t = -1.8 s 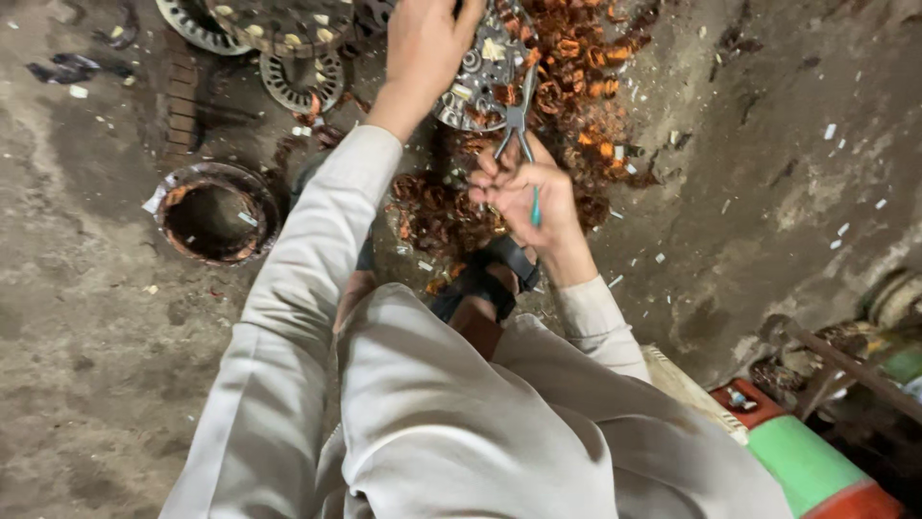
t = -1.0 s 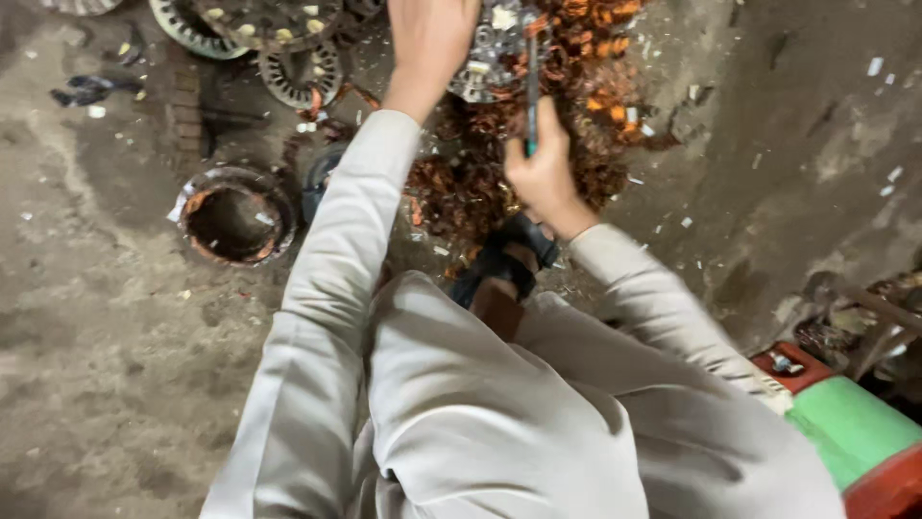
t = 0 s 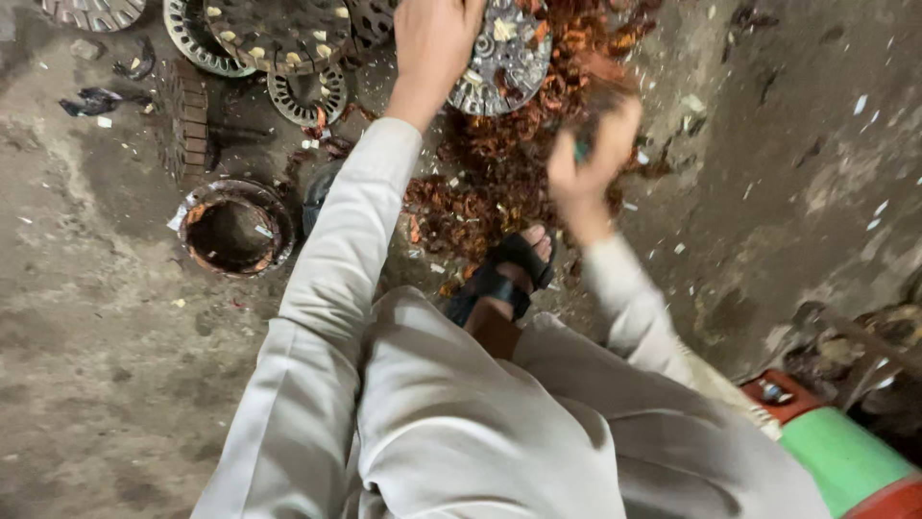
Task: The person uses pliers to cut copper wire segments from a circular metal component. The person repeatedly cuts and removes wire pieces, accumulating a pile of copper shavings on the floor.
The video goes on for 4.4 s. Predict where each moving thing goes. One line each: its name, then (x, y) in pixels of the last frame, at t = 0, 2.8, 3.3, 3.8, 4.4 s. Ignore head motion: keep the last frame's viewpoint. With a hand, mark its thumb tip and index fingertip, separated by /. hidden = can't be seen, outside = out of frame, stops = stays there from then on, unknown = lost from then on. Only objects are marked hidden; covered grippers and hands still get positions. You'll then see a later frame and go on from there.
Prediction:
pliers with teal grip: (591, 112) (532, 162) (527, 144) (530, 147) (534, 133)
right hand: (576, 127)/(607, 111) (544, 212)/(530, 197) (535, 198)/(528, 191) (542, 204)/(546, 174) (577, 172)/(559, 162)

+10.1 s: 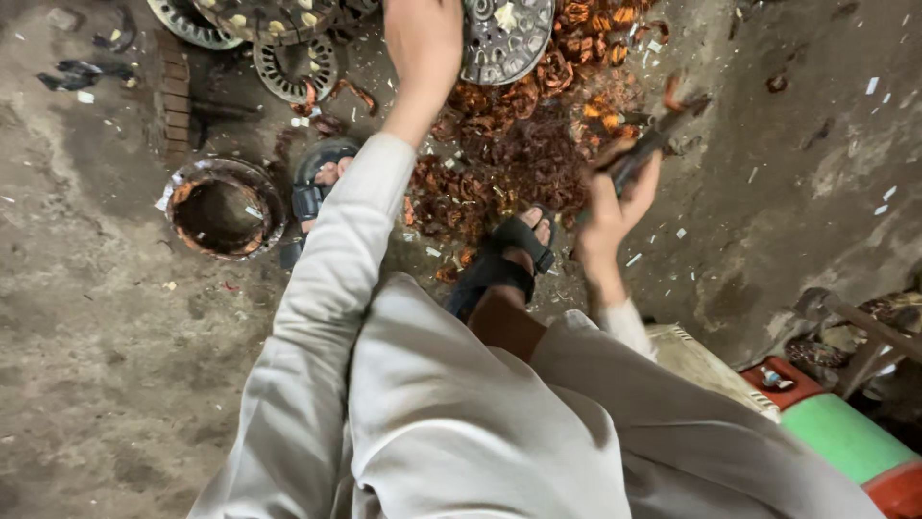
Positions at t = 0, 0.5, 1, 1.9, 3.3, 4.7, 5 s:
pliers with teal grip: (655, 137) (483, 220) (495, 207) (500, 224) (672, 164) (605, 211) (610, 198)
gray stator with few copper remnants: (494, 20) (509, 17) outside hidden outside stops
stator with orange copper coils: hidden hidden hidden hidden hidden (650, 36) (496, 2)
left hand: outside (507, 10)/outside outside (606, 133)/(650, 112) (642, 96)/(632, 84) (648, 60)/(661, 7) (515, 8)/outside
right hand: (599, 170)/(619, 148) (480, 264)/(475, 247) (481, 241)/(480, 233) (494, 245)/(496, 219) (654, 165)/(651, 166) (593, 228)/(593, 211) (600, 216)/(598, 198)

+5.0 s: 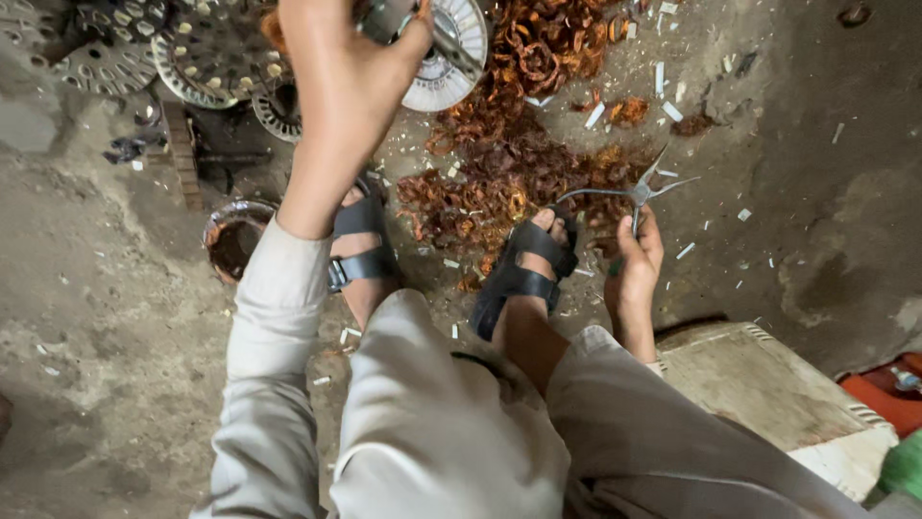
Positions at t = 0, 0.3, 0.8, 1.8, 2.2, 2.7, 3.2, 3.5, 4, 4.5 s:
pliers with teal grip: (640, 193) (604, 150) (711, 15) (678, 128) (515, 239) (567, 257) (778, 385) outside outside outside
stator with orange copper coils: (377, 22) (478, 66) (525, 147) (426, 35) outside stops
dark rusty metal ring: (245, 241) (245, 241) (245, 241) (245, 241) (245, 241) (245, 241) (274, 194) (259, 207) (284, 338) (284, 338)
left hand: (421, 18)/outside (443, 99)/(404, 39) (489, 215)/(463, 165) (428, 109)/(451, 91) (390, 137)/(309, 109) (244, 193)/(227, 187) (317, 228)/(300, 211) (284, 228)/(274, 209) (303, 144)/(238, 133) (385, 127)/(393, 110)
right hand: (626, 216)/(627, 195) (602, 159)/(582, 124) (684, 37)/(647, 15) (667, 153)/(654, 129) (528, 267)/(526, 270) (551, 273)/(549, 273) (562, 277)/(557, 276) (901, 433)/(849, 409) outside outside

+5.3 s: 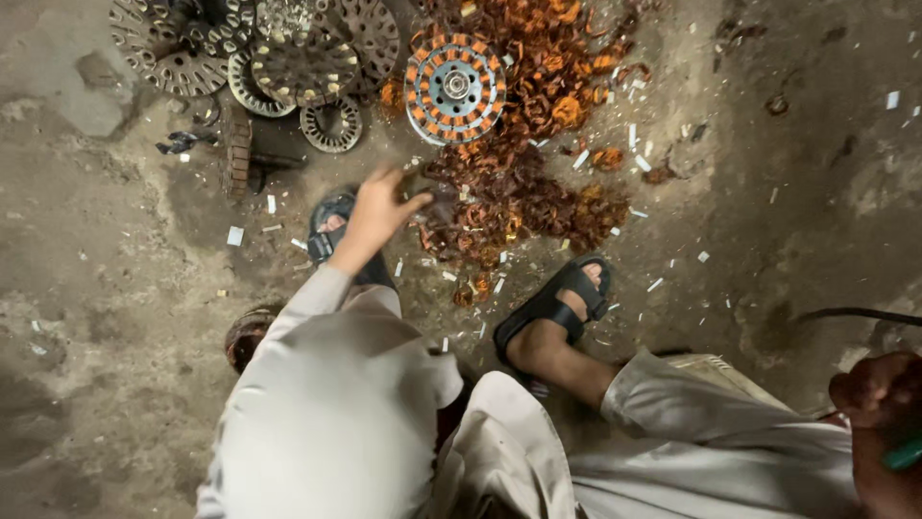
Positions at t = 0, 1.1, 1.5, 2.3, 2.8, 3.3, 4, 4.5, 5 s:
pliers with teal grip: (905, 375) (886, 313) (707, 298) (359, 127) (325, 195) (326, 196) (337, 184) stops
stator with orange copper coils: (455, 88) (455, 88) (455, 88) (469, 90) (410, 196) (409, 190) (402, 183) stops
white round plastic stand: (429, 127) hidden hidden (433, 40) (380, 137) (419, 151) (428, 144) stops
pile of copper wire scraps: (511, 144) (511, 144) (511, 144) (511, 144) (511, 144) (505, 147) (509, 165) (487, 216) (487, 216)
left hand: (414, 192)/(399, 159) (447, 133)/(425, 89) (513, 224)/(506, 213) (388, 141)/(383, 134) (363, 187)/(345, 194) (357, 175)/(333, 169) (364, 174)/(341, 165) stops
right hand: (893, 385)/(893, 410) (862, 369)/(839, 381) (706, 323)/(706, 339) (465, 21)/(453, 43) (386, 135)/(387, 137) (440, 67)/(446, 33) (511, 78)/(532, 42) (533, 98)/(549, 89) (489, 95)/(485, 66)

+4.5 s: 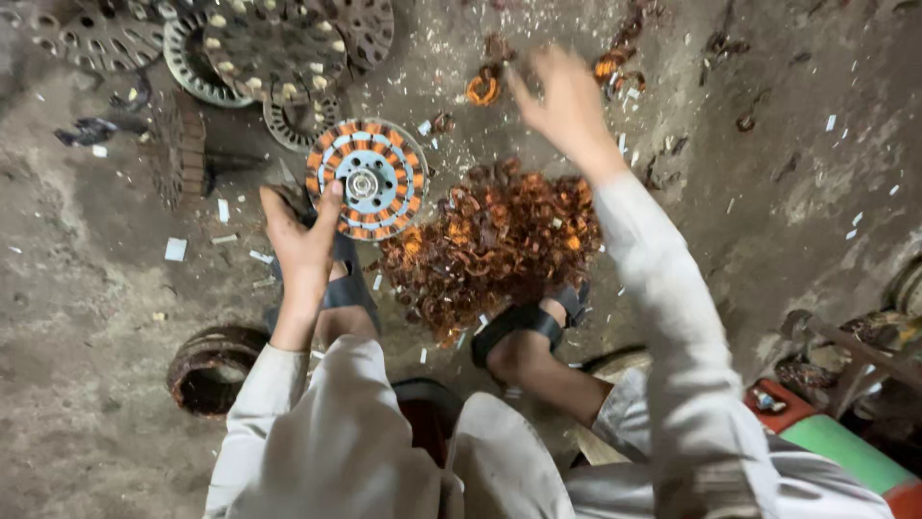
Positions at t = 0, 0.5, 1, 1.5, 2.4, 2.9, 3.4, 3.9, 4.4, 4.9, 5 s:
pliers with teal grip: (295, 199) (292, 193) (294, 196) (285, 198) hidden hidden (455, 213) (532, 186) (529, 174) (509, 144) (509, 148)
stator with orange copper coils: (363, 182) (361, 177) (362, 179) (358, 182) (401, 189) (475, 89) (475, 119) (475, 119) (497, 87) (504, 55) (507, 60)
white round plastic stand: (403, 144) (403, 140) (407, 142) (401, 145) (426, 137) (439, 132) (467, 115) stops
pile of copper wire scraps: (490, 242) (490, 242) (490, 242) (490, 242) (474, 267) (494, 258) stops
left hand: (335, 190)/(304, 178) (334, 186)/(304, 179) (333, 189)/(303, 180) (337, 189)/(304, 174) (379, 192)/(362, 178) (452, 98)/(431, 93) (445, 157)/(466, 164) (462, 55)/(404, 36) (495, 45)/(474, 12) (513, 17)/outside (514, 20)/outside
right hand: (517, 93)/(532, 82) (464, 84)/(461, 49) (434, 38)/(439, 25) (435, 105)/(420, 58) (511, 172)/(508, 160) (505, 72)/(537, 42) (443, 247)/(468, 190) (540, 248)/(525, 235) (534, 217)/(522, 211) (498, 170)/(500, 160) (496, 172)/(503, 151)

